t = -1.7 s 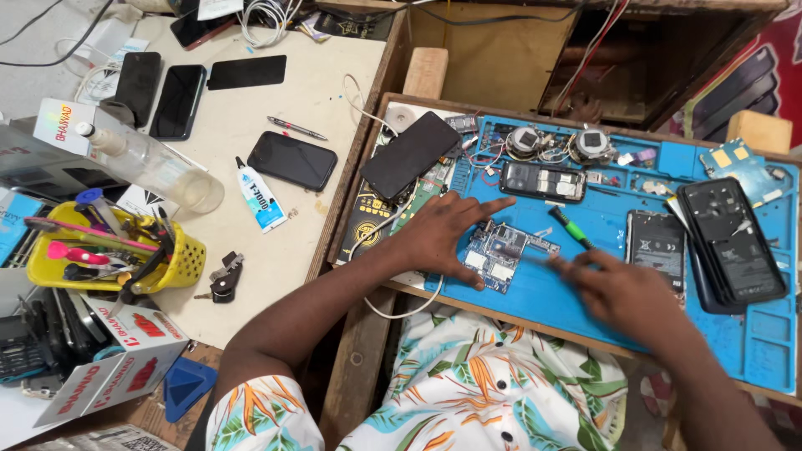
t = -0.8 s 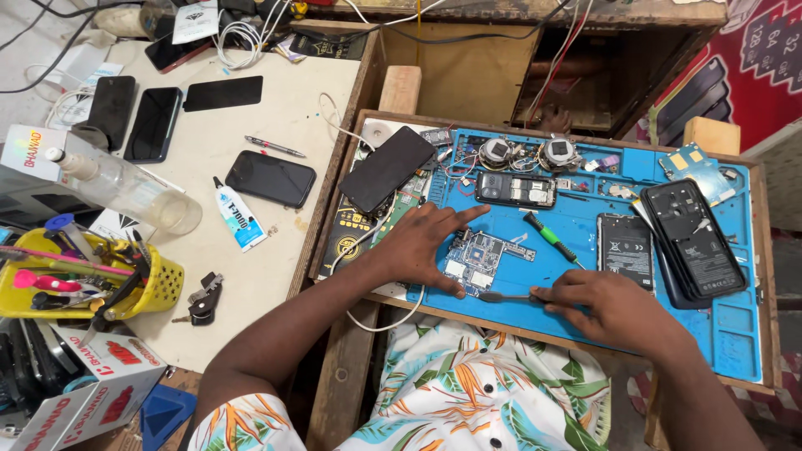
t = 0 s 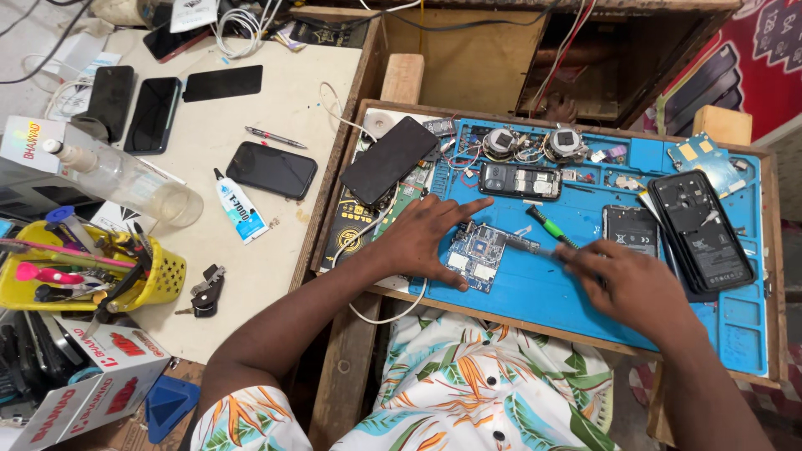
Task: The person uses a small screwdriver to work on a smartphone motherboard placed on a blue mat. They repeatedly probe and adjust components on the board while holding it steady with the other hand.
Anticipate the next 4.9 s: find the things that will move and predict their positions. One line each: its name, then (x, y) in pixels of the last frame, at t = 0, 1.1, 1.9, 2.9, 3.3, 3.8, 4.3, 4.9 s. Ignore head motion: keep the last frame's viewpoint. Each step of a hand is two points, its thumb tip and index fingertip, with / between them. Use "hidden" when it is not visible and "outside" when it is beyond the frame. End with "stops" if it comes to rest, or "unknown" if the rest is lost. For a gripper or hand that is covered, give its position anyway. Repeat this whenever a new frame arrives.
small gray cleaning brush: (544, 252) (488, 278) (489, 280) (493, 288) (505, 291) (491, 287) (490, 282) (519, 279)
right hand: (574, 277)/(562, 260) (531, 301)/(502, 275) (527, 303)/(502, 281) (529, 311)/(501, 283) (535, 310)/(512, 288) (527, 312)/(505, 284) (526, 306)/(509, 284) (547, 297)/(533, 281)

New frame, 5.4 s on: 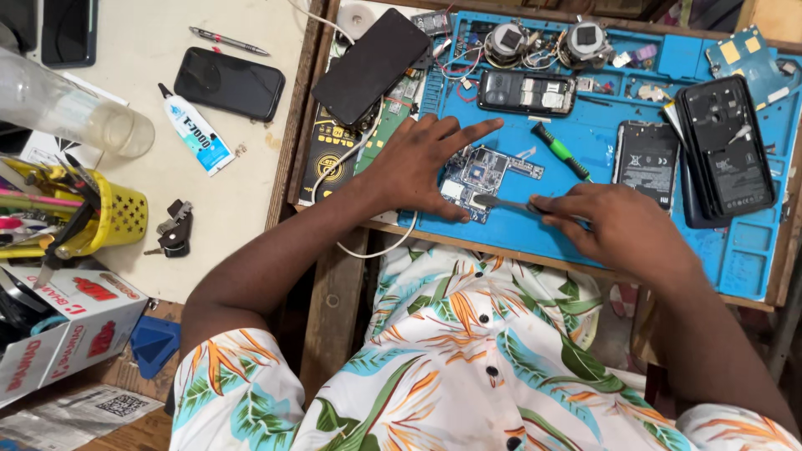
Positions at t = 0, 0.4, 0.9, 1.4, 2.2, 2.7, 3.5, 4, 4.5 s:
small gray cleaning brush: (514, 205) (556, 179) (565, 176) (560, 178) (527, 199) (509, 188) (522, 182) stops
left hand: (466, 226)/(495, 122) (465, 225)/(494, 123) (462, 225)/(491, 125) (464, 222)/(475, 151) (460, 227)/(480, 124) stops
right hand: (544, 225)/(528, 205) (580, 202)/(571, 179) (588, 200)/(585, 176) (584, 203)/(577, 179) (552, 216)/(539, 196) (554, 219)/(532, 201) (566, 217)/(539, 188) (563, 217)/(542, 191) (568, 211)/(547, 189)

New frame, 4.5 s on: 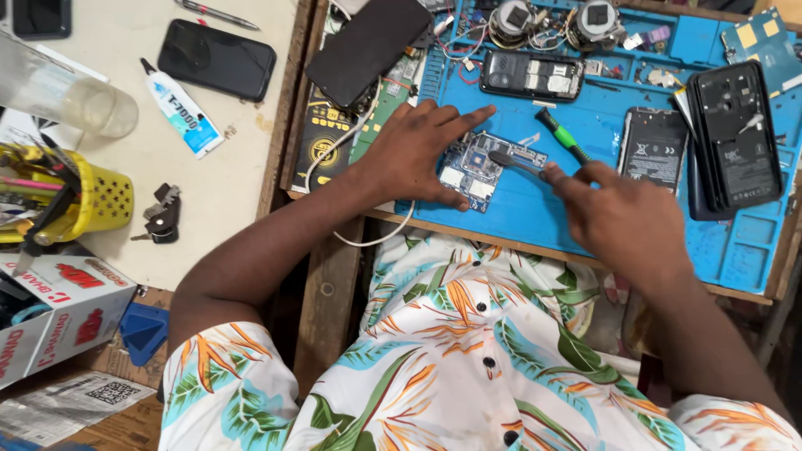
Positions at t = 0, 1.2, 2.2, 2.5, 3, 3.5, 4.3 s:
small gray cleaning brush: (529, 170) (524, 178) (527, 162) (524, 162) (495, 178) (491, 175) (510, 166)
right hand: (576, 202)/(554, 179) (563, 205)/(543, 180) (553, 192)/(545, 168) (549, 190)/(538, 170) (525, 204)/(513, 180) (525, 208)/(507, 178) (534, 193)/(525, 169)

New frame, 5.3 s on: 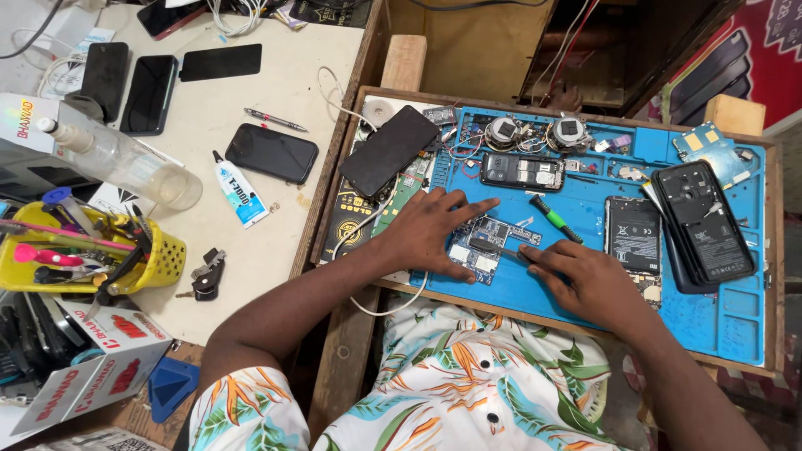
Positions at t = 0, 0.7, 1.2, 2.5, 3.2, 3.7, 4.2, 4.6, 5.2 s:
small gray cleaning brush: (508, 253) (507, 253) (507, 252) (523, 243) (519, 244) (515, 243) (519, 245) (523, 235) (520, 243)
left hand: (470, 285)/(497, 199) (469, 285)/(497, 200) (467, 287)/(480, 214) (475, 280)/(465, 206) (474, 279)/(466, 206) (475, 278)/(464, 204) stops
right hand: (535, 274)/(524, 254) (536, 273)/(522, 252) (533, 270)/(524, 249) (551, 268)/(543, 253) (550, 269)/(538, 252) (555, 274)/(540, 258) (550, 272)/(530, 252) (556, 269)/(538, 247) (548, 270)/(538, 253)

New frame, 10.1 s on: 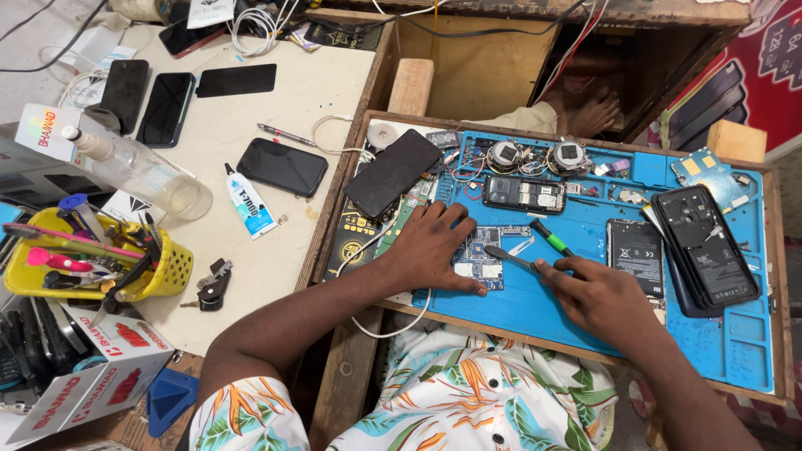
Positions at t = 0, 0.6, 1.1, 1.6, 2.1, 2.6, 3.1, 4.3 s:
small gray cleaning brush: (521, 263) (522, 264) (521, 268) (519, 270) (521, 263) (505, 277) (514, 278) (486, 283)
right hand: (561, 293)/(538, 270) (563, 295)/(539, 269) (563, 296)/(541, 273) (554, 295)/(535, 275) (556, 290)/(538, 271) (545, 301)/(526, 284) (553, 301)/(528, 281) (533, 308)/(501, 285)

